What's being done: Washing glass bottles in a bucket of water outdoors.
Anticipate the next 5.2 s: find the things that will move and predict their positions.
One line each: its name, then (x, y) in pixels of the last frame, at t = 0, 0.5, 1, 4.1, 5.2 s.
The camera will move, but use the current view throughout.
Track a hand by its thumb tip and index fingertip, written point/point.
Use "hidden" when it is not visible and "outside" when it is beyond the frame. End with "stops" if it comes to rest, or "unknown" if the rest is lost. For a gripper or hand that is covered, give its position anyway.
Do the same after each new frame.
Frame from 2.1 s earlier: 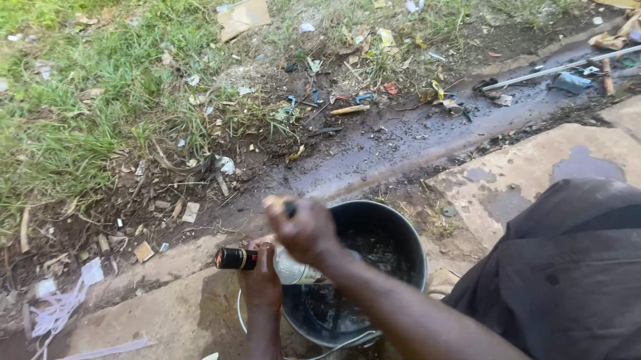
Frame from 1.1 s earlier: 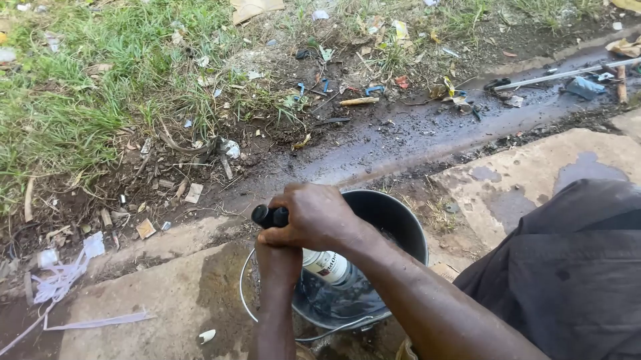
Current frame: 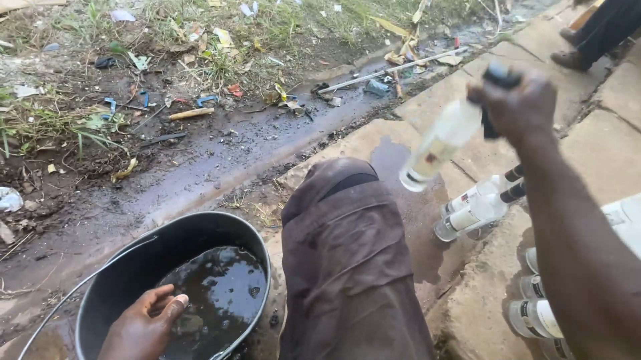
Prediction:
clear glass bottle with black cap: (448, 135) (459, 222) (461, 228) hidden hidden
black scrubbing cloth: (492, 118) (487, 223) (498, 228) hidden (213, 181)
right hand: (471, 87)/(491, 80) (479, 191)/(494, 201) (488, 198)/(512, 214) unknown

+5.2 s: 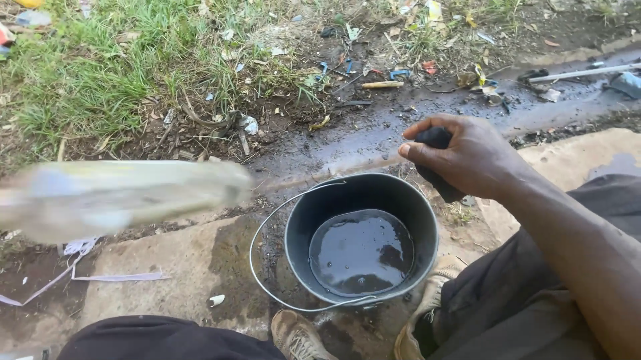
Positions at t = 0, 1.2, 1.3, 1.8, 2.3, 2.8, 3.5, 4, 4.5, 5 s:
clear glass bottle with black cap: (120, 198) (329, 235) (332, 233) (345, 225) (329, 235) (316, 238) (335, 223) (303, 237) (315, 228) (307, 227)
black scrubbing cloth: (437, 160) (373, 229) (377, 234) (307, 227) (369, 232) (348, 230) (302, 226) (312, 222) (343, 224) (329, 216)
left hand: (93, 204)/(101, 191) (312, 245)/(297, 238) (309, 254)/(297, 244) (302, 256)/(298, 242) (299, 255)/(299, 231) (301, 255)/(293, 244) (296, 244)/(294, 243) (304, 246)/(300, 238) (302, 216)/(289, 229) (291, 206)/(289, 226)
right hand: (401, 156)/(405, 145) (385, 231)/(383, 239) (383, 235)/(385, 239) (306, 220)/(311, 224) (372, 224)/(374, 233) (330, 208)/(336, 219) (299, 227)/(308, 233) (309, 223)/(316, 222) (342, 220)/(347, 241) (327, 214)/(341, 218)

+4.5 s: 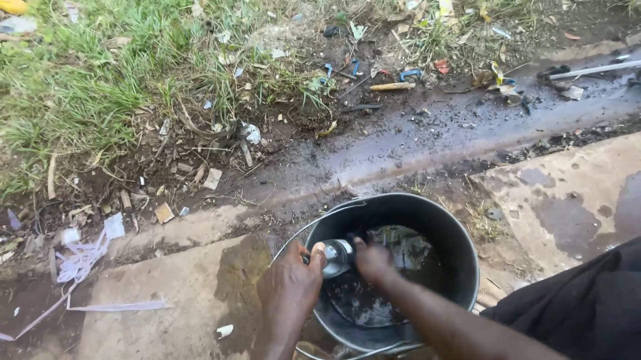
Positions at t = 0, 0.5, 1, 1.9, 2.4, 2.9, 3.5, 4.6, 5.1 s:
clear glass bottle with black cap: (335, 257) (325, 255) (341, 251) (345, 257) (342, 255) (335, 255) (342, 256) (357, 263) (356, 275)
black scrubbing cloth: (359, 240) (345, 235) (376, 233) (382, 236) (372, 231) (374, 234) (375, 237) (376, 233) (336, 237)
left hand: (320, 246)/(306, 259) (307, 235)/(304, 254) (305, 247)/(301, 270) (312, 254)/(307, 267) (315, 257)/(308, 269) (309, 250)/(307, 270) (315, 260)/(311, 272) (324, 280)/(320, 261) (317, 279)/(321, 256)
right hand: (357, 236)/(363, 258) (343, 234)/(357, 236) (384, 227)/(389, 220) (381, 235)/(388, 246) (368, 228)/(379, 235) (363, 231)/(368, 243) (359, 258)/(370, 243) (389, 248)/(400, 244) (340, 236)/(342, 237)

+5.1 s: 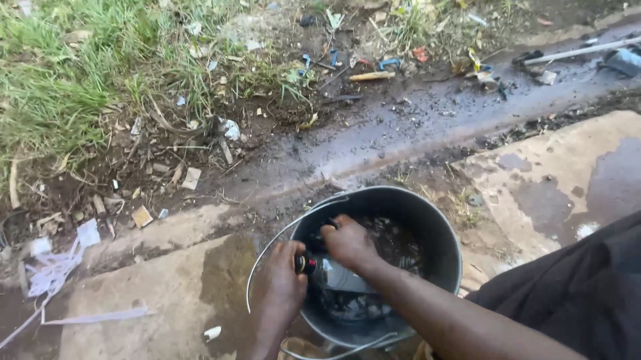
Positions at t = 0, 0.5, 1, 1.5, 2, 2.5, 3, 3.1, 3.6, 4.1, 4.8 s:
clear glass bottle with black cap: (340, 275) (350, 278) (353, 279) (341, 270) (343, 277) (350, 275) (341, 276) (340, 275) (331, 264) (322, 256) (337, 258)
black scrubbing cloth: (320, 236) (363, 235) (336, 240) (335, 251) (345, 243) (353, 236) (332, 232) (322, 252) (360, 240) hidden hidden
left hand: (301, 281)/(305, 257) (318, 274)/(316, 251) (303, 236)/(315, 241) (315, 237)/(320, 251) (309, 237)/(316, 250) (331, 239)/(338, 242) (314, 232)/(323, 231) (310, 231)/(322, 234) (308, 239)/(313, 248) (312, 242)/(310, 237) (331, 246)/(325, 234)
right hand: (324, 235)/(326, 236) (369, 245)/(367, 241) (336, 230)/(339, 233) (340, 229)/(345, 241) (356, 249)/(369, 241) (354, 228)/(359, 251) (343, 219)/(345, 227) (327, 236)/(342, 232) (354, 255)/(356, 257) (342, 230)/(343, 228) (366, 227)/(376, 241)

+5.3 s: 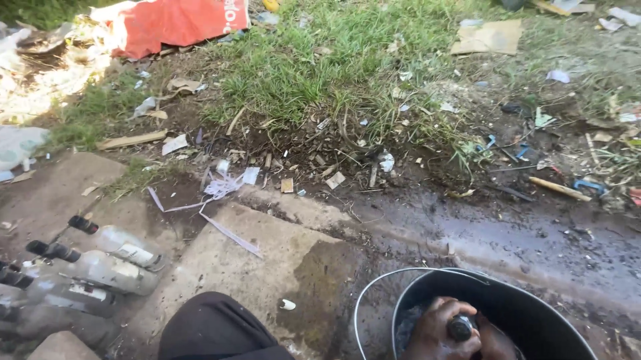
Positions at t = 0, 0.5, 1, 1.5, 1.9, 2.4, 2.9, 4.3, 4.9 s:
clear glass bottle with black cap: (463, 330) (457, 330) (452, 310) (463, 318) (451, 309) (454, 317) (432, 310) (446, 314) (458, 319)
black scrubbing cloth: hidden hidden (463, 303) (466, 305) (469, 306) (459, 300) (449, 294) (460, 330) (461, 354)
left hand: (475, 334)/(474, 309) (476, 340)/(466, 307) (464, 320)/(459, 292) (475, 330)/(467, 300) (470, 326)/(440, 284) (465, 317)/(455, 298) (439, 306)/(442, 296) (444, 318)/(448, 307) (443, 317)/(448, 299)

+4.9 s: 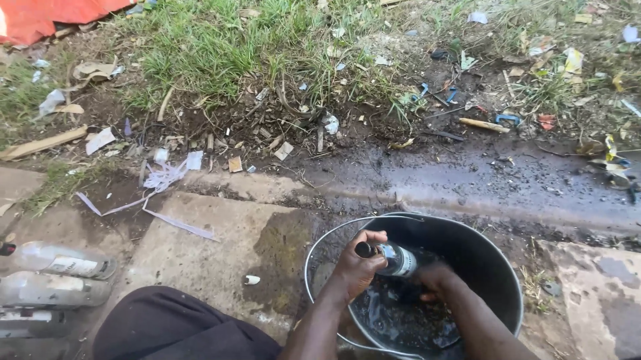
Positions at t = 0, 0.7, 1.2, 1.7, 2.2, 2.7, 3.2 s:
clear glass bottle with black cap: (395, 260) (387, 256) (392, 256) (401, 260) (413, 271) (410, 260) (395, 236)
black scrubbing cloth: (413, 290) (399, 258) (405, 265) (422, 262) (438, 280) (444, 273) (444, 273)
left hand: (384, 261)/(387, 244) (393, 274)/(390, 226) (391, 267)/(392, 228) (397, 266)/(397, 242) (419, 246)/(408, 238) (426, 247)/(402, 229) (364, 174)/(353, 112)
right hand: (415, 282)/(414, 283) (398, 231)/(395, 230) (401, 228)/(407, 241) (423, 239)/(429, 251) (428, 255)/(438, 239) (475, 210)/(485, 187) (474, 183)/(468, 133)

